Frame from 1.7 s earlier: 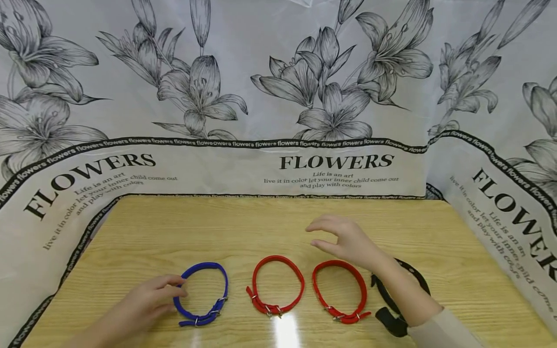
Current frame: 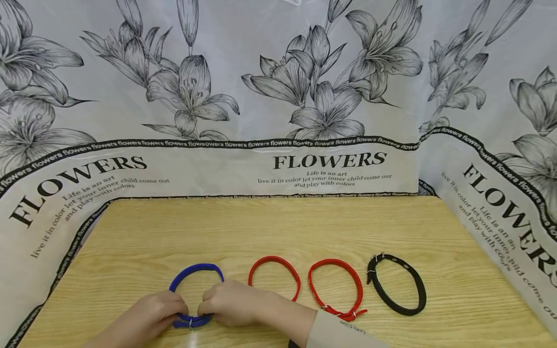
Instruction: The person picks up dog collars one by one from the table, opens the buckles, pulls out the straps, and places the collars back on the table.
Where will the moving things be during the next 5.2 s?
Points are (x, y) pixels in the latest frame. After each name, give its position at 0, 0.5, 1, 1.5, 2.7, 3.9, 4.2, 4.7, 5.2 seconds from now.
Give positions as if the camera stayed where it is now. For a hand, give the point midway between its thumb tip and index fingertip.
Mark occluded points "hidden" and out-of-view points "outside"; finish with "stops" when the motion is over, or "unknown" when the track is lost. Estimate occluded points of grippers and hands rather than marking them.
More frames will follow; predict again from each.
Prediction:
blue dog collar: (196, 295) (195, 285) (203, 274) (232, 272) (254, 267) (249, 265) (247, 263) (249, 264) (255, 260)
left hand: (197, 315) (191, 295) (203, 276) (228, 268) (250, 259) (256, 252) (261, 256) stops
right hand: (216, 315) (215, 296) (231, 265) (252, 251) (261, 248) (264, 243) (260, 249) (265, 243) (266, 235)

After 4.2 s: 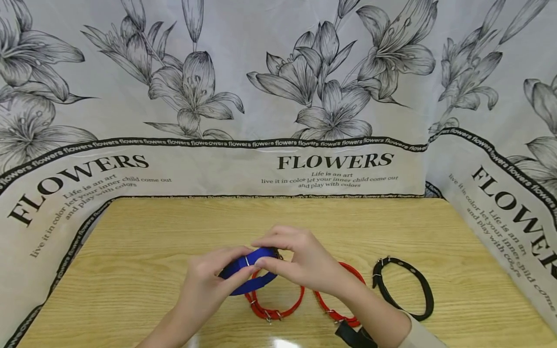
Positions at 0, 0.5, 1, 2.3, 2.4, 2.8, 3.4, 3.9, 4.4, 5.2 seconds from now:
blue dog collar: (251, 270) (253, 270) (259, 266) (258, 264) (258, 262) (261, 259) (265, 259) (271, 260) stops
left hand: (265, 261) (262, 258) (266, 257) (259, 254) (259, 252) (264, 249) (278, 249) (276, 251) (285, 254) (281, 255)
right hand: (264, 255) (269, 248) (271, 240) (281, 252) (279, 250) (279, 246) (270, 249) (284, 239) (282, 245) (281, 246)

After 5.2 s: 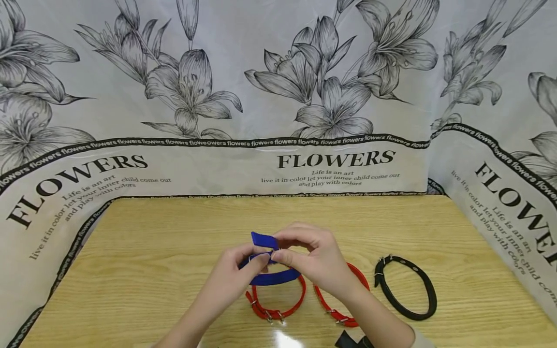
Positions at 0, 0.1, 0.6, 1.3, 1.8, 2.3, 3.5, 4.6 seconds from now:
blue dog collar: (271, 263) (271, 264) (266, 262) (267, 255) (275, 260) (277, 260) (286, 256) (297, 242)
left hand: (281, 255) (280, 257) (267, 256) (256, 246) (267, 254) (271, 253) (274, 253) (219, 217)
right hand: (281, 247) (281, 245) (293, 251) (304, 245) (300, 246) (301, 245) (313, 242) (380, 190)

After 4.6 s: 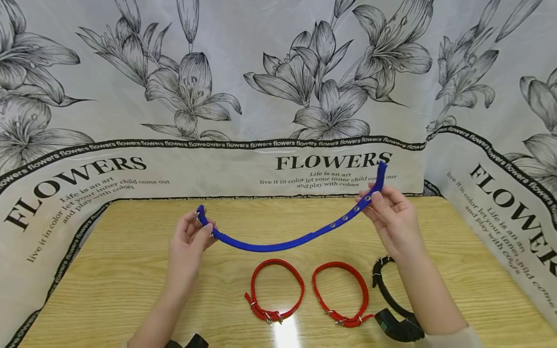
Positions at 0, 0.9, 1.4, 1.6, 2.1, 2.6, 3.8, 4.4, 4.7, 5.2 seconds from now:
blue dog collar: (296, 242) (283, 206) (281, 213) (281, 214) (279, 209) stops
left hand: (218, 218) (215, 206) (218, 209) (218, 209) (217, 207) (218, 208) (217, 203) (259, 282) (267, 302) (269, 309)
right hand: (377, 190) (362, 195) (354, 200) (356, 202) (356, 203) (356, 204) (369, 195) (329, 237) (297, 293) (287, 316)

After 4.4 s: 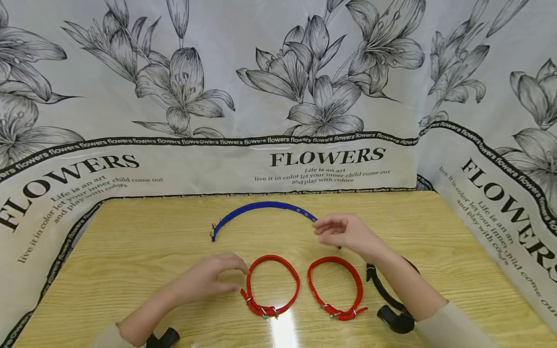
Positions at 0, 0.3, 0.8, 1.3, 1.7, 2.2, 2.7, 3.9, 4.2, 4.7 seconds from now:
red dog collar: (272, 285) (272, 285) (273, 286) (271, 284) (271, 283) (269, 281) (270, 275) (269, 270) stops
left hand: (254, 279) (263, 299) (265, 305) (266, 297) (267, 287) (274, 276) (281, 269) (283, 264) stops
right hand: (324, 233) (293, 288) (282, 311) (288, 300) (298, 280) (302, 273) (282, 266) (279, 261) (283, 261) (291, 258)

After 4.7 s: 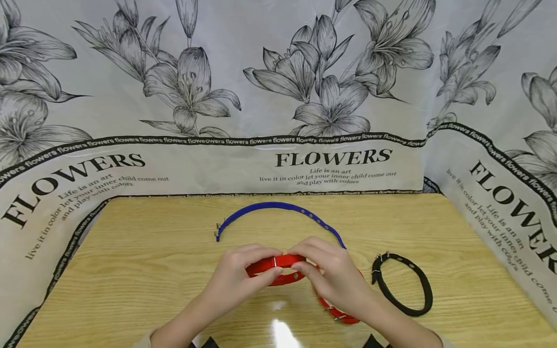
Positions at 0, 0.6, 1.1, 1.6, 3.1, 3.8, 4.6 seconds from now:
red dog collar: (277, 268) (283, 265) (285, 269) (286, 267) (291, 278) (293, 276) (289, 270)
left hand: (292, 263) (294, 263) (298, 262) (293, 258) (300, 275) (291, 270) (289, 271)
right hand: (297, 259) (300, 254) (304, 259) (308, 261) (305, 269) (299, 276) (294, 271)

